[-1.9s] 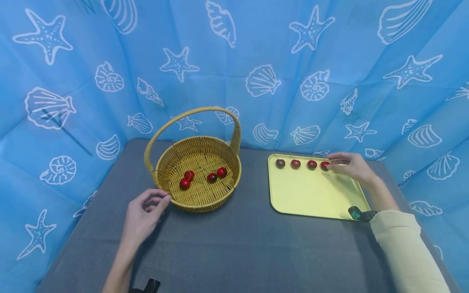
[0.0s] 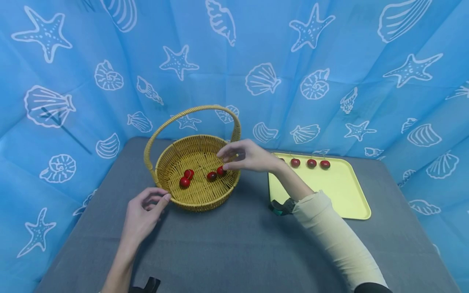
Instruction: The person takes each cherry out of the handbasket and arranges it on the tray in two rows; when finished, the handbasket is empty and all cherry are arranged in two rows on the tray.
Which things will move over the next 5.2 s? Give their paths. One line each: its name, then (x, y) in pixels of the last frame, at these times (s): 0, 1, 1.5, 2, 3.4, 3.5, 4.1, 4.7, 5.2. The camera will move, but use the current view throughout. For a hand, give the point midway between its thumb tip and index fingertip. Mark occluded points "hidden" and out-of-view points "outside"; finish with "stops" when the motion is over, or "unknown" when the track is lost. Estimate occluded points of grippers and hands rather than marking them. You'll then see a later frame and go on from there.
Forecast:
red cherry: (188, 174) (188, 174) (188, 174) (188, 176) (195, 160) (201, 157) (249, 156) (285, 156) (287, 166)
right hand: (225, 164) (187, 159) (188, 160) (192, 176) (198, 160) (205, 158) (252, 157) (287, 159) (290, 168)

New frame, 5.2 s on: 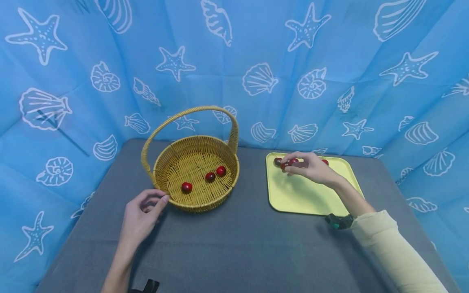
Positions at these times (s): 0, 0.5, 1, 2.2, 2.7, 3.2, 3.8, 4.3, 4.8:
red cherry: (285, 166) (281, 178) (280, 180) stops
right hand: (288, 167) (285, 181) (282, 183) (254, 170) (223, 165) (202, 166) (187, 170) (187, 178) (190, 186)

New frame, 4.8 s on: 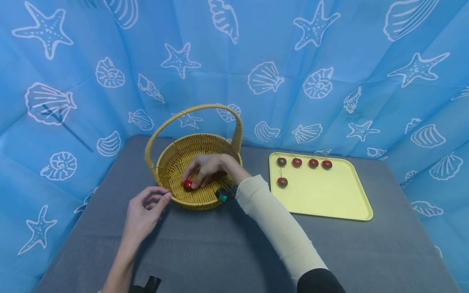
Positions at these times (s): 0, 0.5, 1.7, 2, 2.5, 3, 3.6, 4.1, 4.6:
red cherry: (188, 185) (190, 183) (253, 162) (277, 161) (297, 172) (299, 179) stops
right hand: (192, 184) (193, 186) (257, 164) (281, 165) (300, 176) (302, 182) (307, 182) (299, 173) (272, 169)

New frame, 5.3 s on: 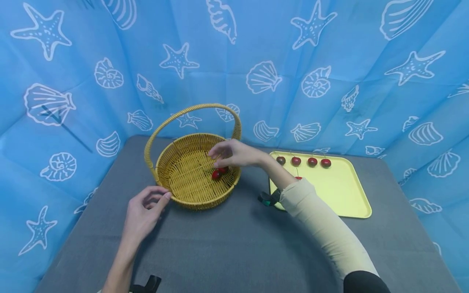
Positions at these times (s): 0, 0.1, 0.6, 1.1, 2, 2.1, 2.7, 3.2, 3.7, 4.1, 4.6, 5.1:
red cherry: (224, 169) (224, 169) (212, 178) (199, 182) (200, 180) (200, 180) (199, 176) (204, 166) (224, 157) (254, 155) (300, 160) (314, 175)
red cherry: (216, 175) (216, 175) (201, 182) stops
right hand: (216, 162) (214, 161) (207, 167) (194, 162) (202, 179) (203, 180) (201, 177) (206, 167) (226, 158) (258, 158) (301, 163) (315, 178)

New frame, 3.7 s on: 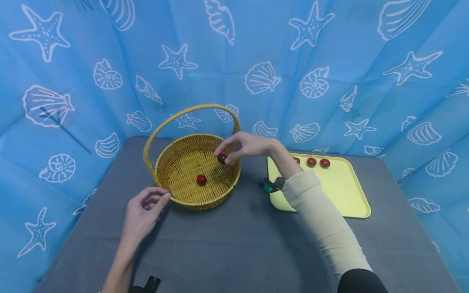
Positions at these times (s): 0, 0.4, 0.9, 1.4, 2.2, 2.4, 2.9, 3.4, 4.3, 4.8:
red cherry: (223, 158) (252, 156) (299, 160) (313, 175) (314, 183) stops
right hand: (225, 159) (257, 158) (300, 163) (314, 178) (316, 184) (320, 181) (306, 172) (272, 165) (212, 164) (197, 159)

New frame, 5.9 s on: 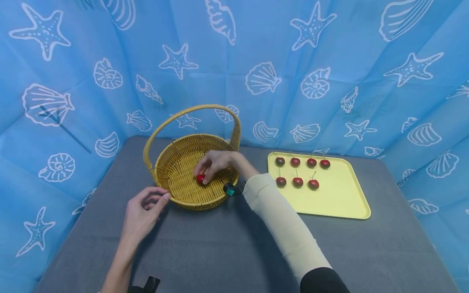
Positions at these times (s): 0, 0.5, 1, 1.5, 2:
red cherry: (201, 178) (201, 170) (233, 159) (292, 158) (322, 171)
right hand: (204, 179) (205, 171) (237, 162) (294, 162) (325, 174)

